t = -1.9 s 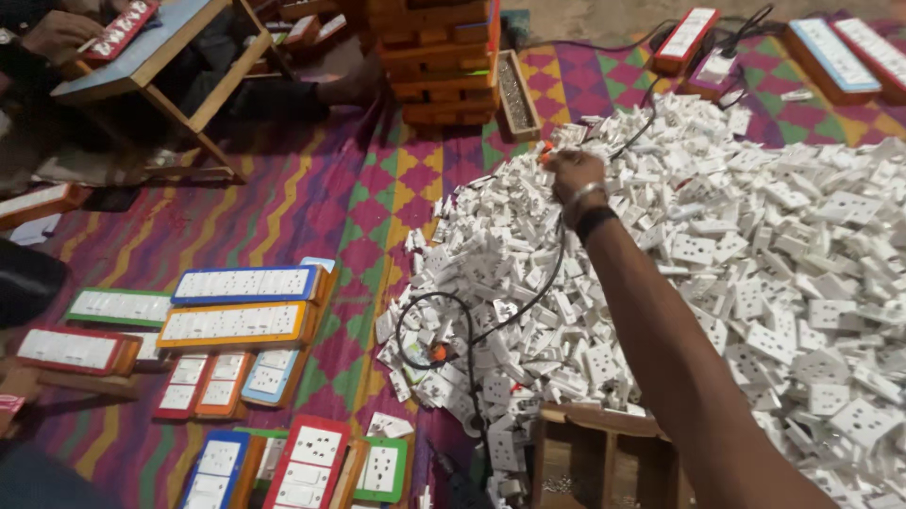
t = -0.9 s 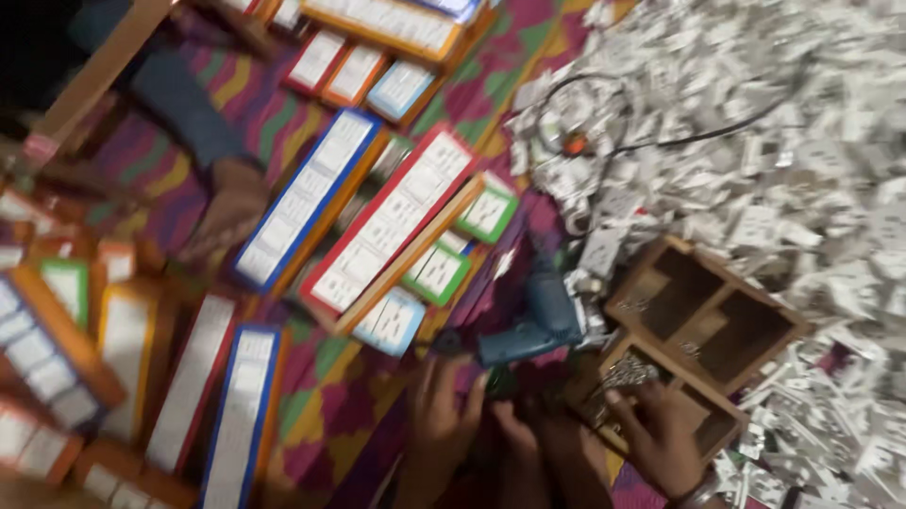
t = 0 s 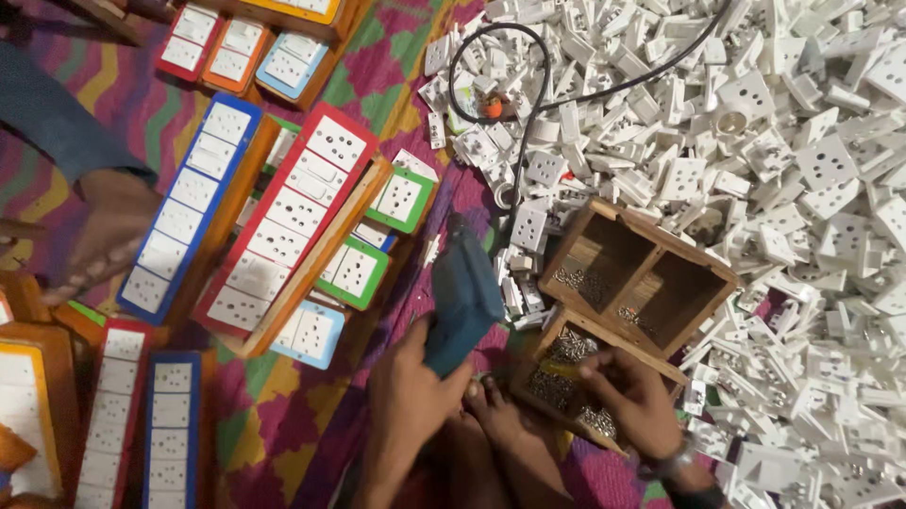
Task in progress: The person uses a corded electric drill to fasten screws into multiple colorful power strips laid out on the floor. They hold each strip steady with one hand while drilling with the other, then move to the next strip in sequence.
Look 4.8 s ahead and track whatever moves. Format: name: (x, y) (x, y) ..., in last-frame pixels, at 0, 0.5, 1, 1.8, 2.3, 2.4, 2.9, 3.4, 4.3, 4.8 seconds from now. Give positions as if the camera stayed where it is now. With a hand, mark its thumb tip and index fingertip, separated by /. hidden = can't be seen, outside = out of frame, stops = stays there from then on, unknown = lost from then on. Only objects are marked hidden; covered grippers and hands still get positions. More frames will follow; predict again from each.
teal corded electric drill: (463, 297) (525, 340) (543, 324) (436, 239) (432, 231) (430, 233) (431, 261) (438, 261) (421, 278) (426, 276)
red power strip faceplate: (287, 222) (287, 222) (277, 262) (288, 251) (286, 248) (286, 255) (299, 258) stops
wooden power strip base box: (317, 259) (317, 259) (316, 287) (328, 268) (325, 265) (324, 271) (335, 282) (339, 284) (332, 278) (334, 276)
left hand: (465, 358)/(439, 319) (523, 448)/(502, 427) (285, 272)/(222, 234) (326, 201)/(308, 165) (326, 198)/(309, 164) (326, 199)/(308, 166) (332, 219)/(315, 196) (335, 216)/(318, 194) (319, 234)/(299, 206) (317, 233)/(300, 206)
right hand: (587, 380)/(584, 377) (541, 422)/(526, 350) (542, 409)/(527, 335) (498, 230)/(425, 235) (487, 223)/(426, 231) (485, 222)/(423, 231) (494, 256)/(427, 262) (498, 257)/(431, 262) (484, 282)/(422, 289) (490, 271)/(419, 278)

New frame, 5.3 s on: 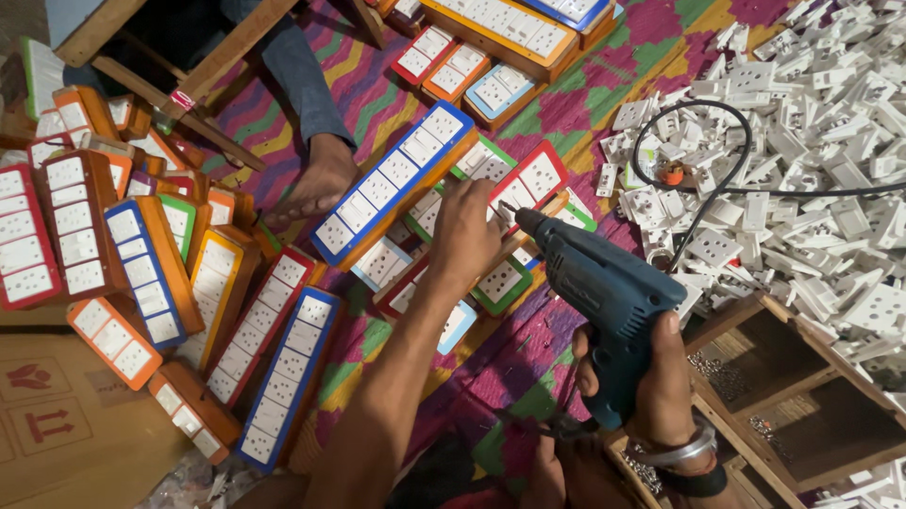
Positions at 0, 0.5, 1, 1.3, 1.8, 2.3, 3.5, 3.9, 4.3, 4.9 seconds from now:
teal corded electric drill: (613, 293) (615, 316) (602, 314) (598, 313) (590, 334) (578, 327) (551, 352) (559, 348) (551, 344) (561, 342)
red power strip faceplate: (474, 230) (487, 237) (483, 231) (483, 228) (490, 226) (487, 225) (500, 223) (506, 220) (505, 218) (509, 210)
wooden power strip base box: (498, 252) (504, 270) (501, 263) (499, 263) (513, 247) (514, 244) (519, 249) (520, 245) (519, 243) (517, 251)
left hand: (497, 219)/(492, 191) (488, 241)/(486, 202) (486, 236)/(481, 211) (485, 233)/(483, 205) (478, 252)/(462, 227) (471, 254)/(463, 227) (456, 284)/(444, 248) (461, 281)/(443, 250) (459, 280)/(446, 248) (465, 278)/(446, 260)
right hand: (679, 311)/(589, 291) (680, 340)/(586, 316) (669, 335)/(584, 310) (662, 335)/(581, 311) (663, 364)/(560, 383) (635, 357)/(564, 336) (609, 382)/(543, 366) (617, 380)/(547, 360) (604, 374)/(544, 362) (617, 371)/(541, 359)

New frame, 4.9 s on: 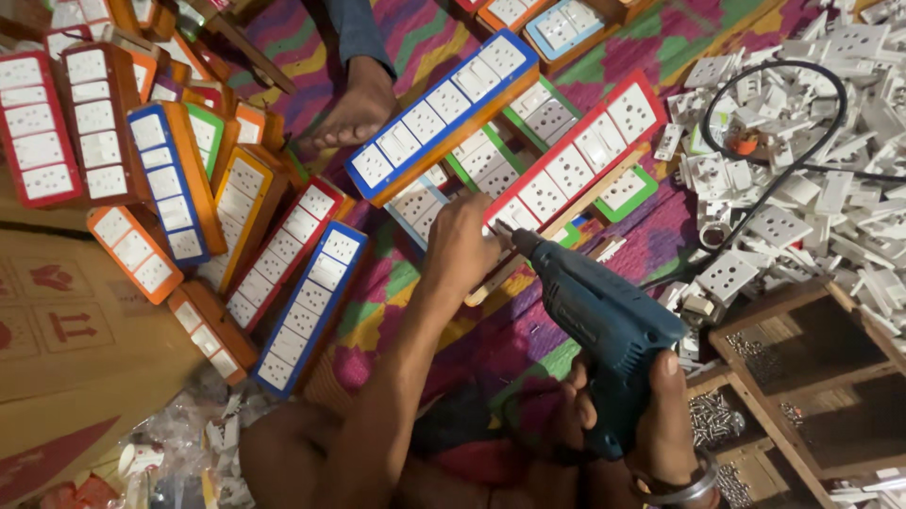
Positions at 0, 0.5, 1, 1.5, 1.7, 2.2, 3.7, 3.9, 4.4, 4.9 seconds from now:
teal corded electric drill: (613, 317) (612, 320) (612, 318) (622, 318) (624, 322) (602, 329) (651, 345) (648, 353) (634, 336) (636, 335)
wooden power strip base box: (566, 215) (567, 215) (565, 219) (566, 215) (563, 217) (559, 217) (566, 222) (567, 224) (572, 219) (584, 209)
left hand: (506, 239)/(488, 218) (505, 235)/(490, 213) (506, 238)/(488, 214) (501, 239)/(498, 197) (483, 252)/(487, 207) (484, 246)/(479, 211) (496, 255)/(493, 222) (499, 256)/(497, 215) stops
right hand: (679, 355)/(586, 332) (675, 355)/(586, 333) (678, 349)/(587, 329) (692, 356)/(589, 328) (698, 361)/(593, 334) (671, 368)/(577, 342) (736, 385)/(632, 343) (729, 395)/(623, 357) (715, 382)/(608, 355) (708, 374)/(605, 342)

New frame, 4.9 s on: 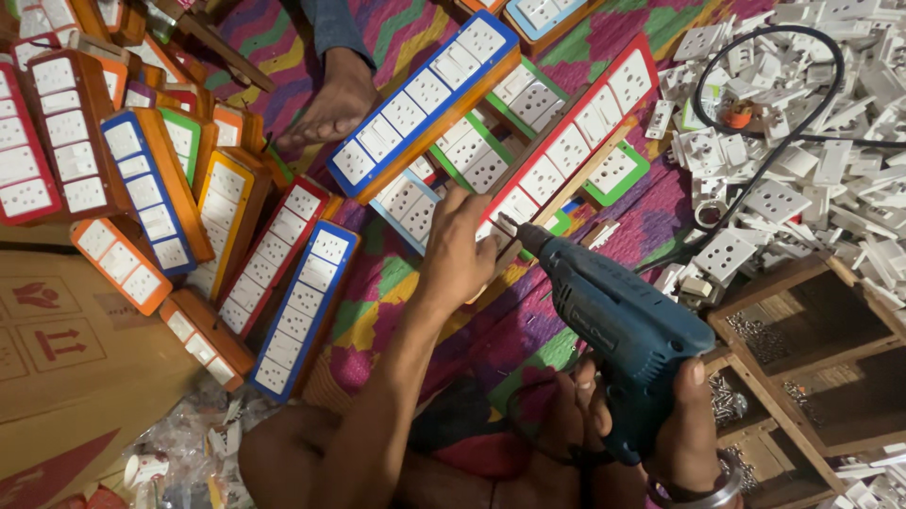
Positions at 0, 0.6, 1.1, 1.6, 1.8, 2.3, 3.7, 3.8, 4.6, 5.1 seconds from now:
teal corded electric drill: (630, 320) (635, 313) (669, 328) (692, 331) (717, 320) (706, 324) (729, 291) (726, 284) (739, 238) (741, 236)
red power strip faceplate: (561, 153) (558, 146) (534, 151) (538, 146) (483, 25) (486, 174) (489, 160) (488, 164) (503, 171) (506, 174)
wooden power strip base box: (569, 191) (568, 184) (544, 201) (544, 201) (544, 201) (544, 201) (537, 181) (530, 189) (546, 189) (548, 193)
left hand: (490, 237)/(488, 197) (490, 235)/(487, 199) (514, 163)/(502, 153) (578, 82)/(582, 44) (447, 46)/outside (463, 252)/(461, 252) (545, 185)/(519, 101) (554, 147)/(540, 92) (573, 144)/(587, 95) (577, 143)/(592, 92)
right hand: (705, 358)/(599, 328) (725, 346)/(603, 322) (766, 358)/(620, 335) (768, 366)/(649, 346) (797, 356)/(665, 333) (786, 348)/(676, 311) (830, 324)/(695, 282) (824, 315)/(691, 275) (844, 256)/(699, 225) (846, 251)/(698, 229)

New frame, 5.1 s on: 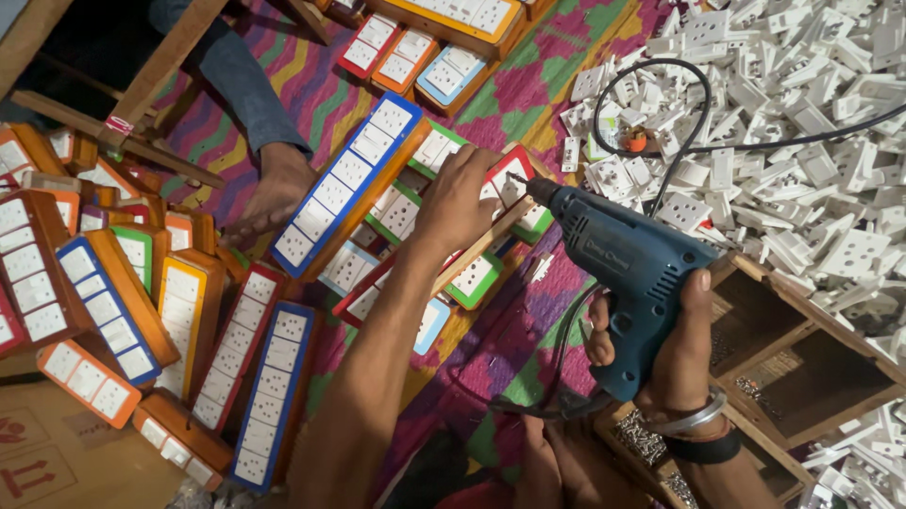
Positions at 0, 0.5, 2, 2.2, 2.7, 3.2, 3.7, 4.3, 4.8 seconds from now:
teal corded electric drill: (636, 269) (617, 286) (605, 290) (605, 287) (609, 305) (580, 313) (573, 334) (557, 327) (557, 356)
red power strip faceplate: (439, 238) (436, 238) (443, 237) (442, 237) (448, 235) (444, 237) (453, 237) (449, 234) (456, 246)
left hand: (497, 201)/(499, 157) (482, 207)/(474, 180) (465, 225)/(460, 191) (463, 225)/(458, 190) (458, 239)/(462, 193) (454, 240)/(444, 216) (435, 272)/(429, 233) (428, 266)/(422, 244) (432, 290)/(417, 246)
right hand: (714, 273)/(605, 266) (697, 305)/(590, 289) (677, 305)/(578, 290) (677, 300)/(577, 288) (684, 327)/(578, 309) (651, 331)/(556, 317) (648, 358)/(548, 344) (621, 348)/(532, 358) (628, 391)/(532, 379)

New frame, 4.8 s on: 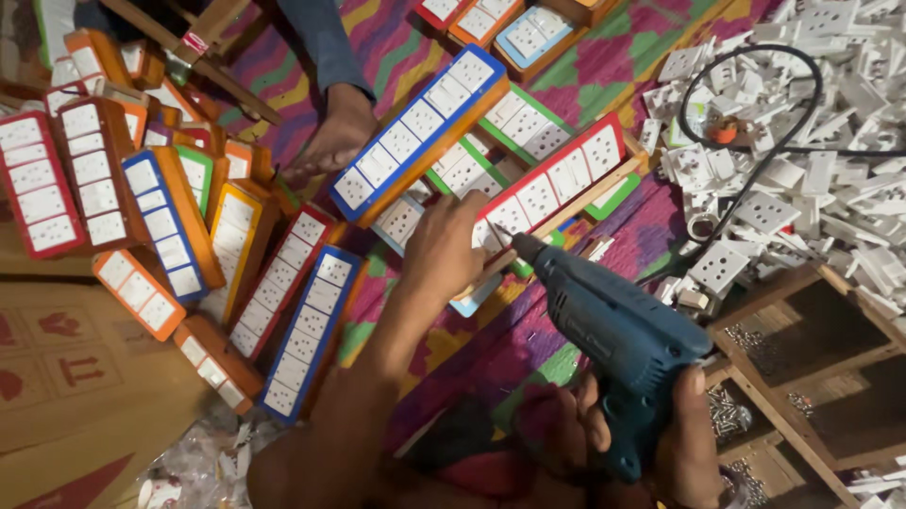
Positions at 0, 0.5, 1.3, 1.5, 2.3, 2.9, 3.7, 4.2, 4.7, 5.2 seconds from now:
teal corded electric drill: (626, 328) (609, 320) (599, 326) (607, 333) (573, 346) (868, 377) (794, 338) (758, 342) (723, 352) (752, 326)
red power strip faceplate: (521, 204) (522, 197) (523, 191) (529, 187) (523, 196) (541, 198) (575, 141) outside outside outside
wooden power strip base box: (549, 223) (556, 213) (556, 210) (558, 205) (552, 216) (567, 222) (589, 165) (526, 53) (527, 57) (485, 34)
left hand: (489, 247)/(480, 199) (477, 237)/(471, 212) (473, 248)/(465, 217) (460, 267)/(463, 216) (461, 269)/(443, 246) (473, 212)/(464, 216) (579, 205)/(537, 132) outside outside (406, 184)/(378, 109)
right hand: (707, 373)/(590, 349) (681, 361)/(581, 341) (671, 369)/(585, 352) (685, 368)/(573, 369) (647, 388)/(574, 365) outside/(828, 328) (896, 345)/(818, 321) (760, 243)/(735, 251) (667, 246)/(674, 256) (548, 373)/(559, 357)

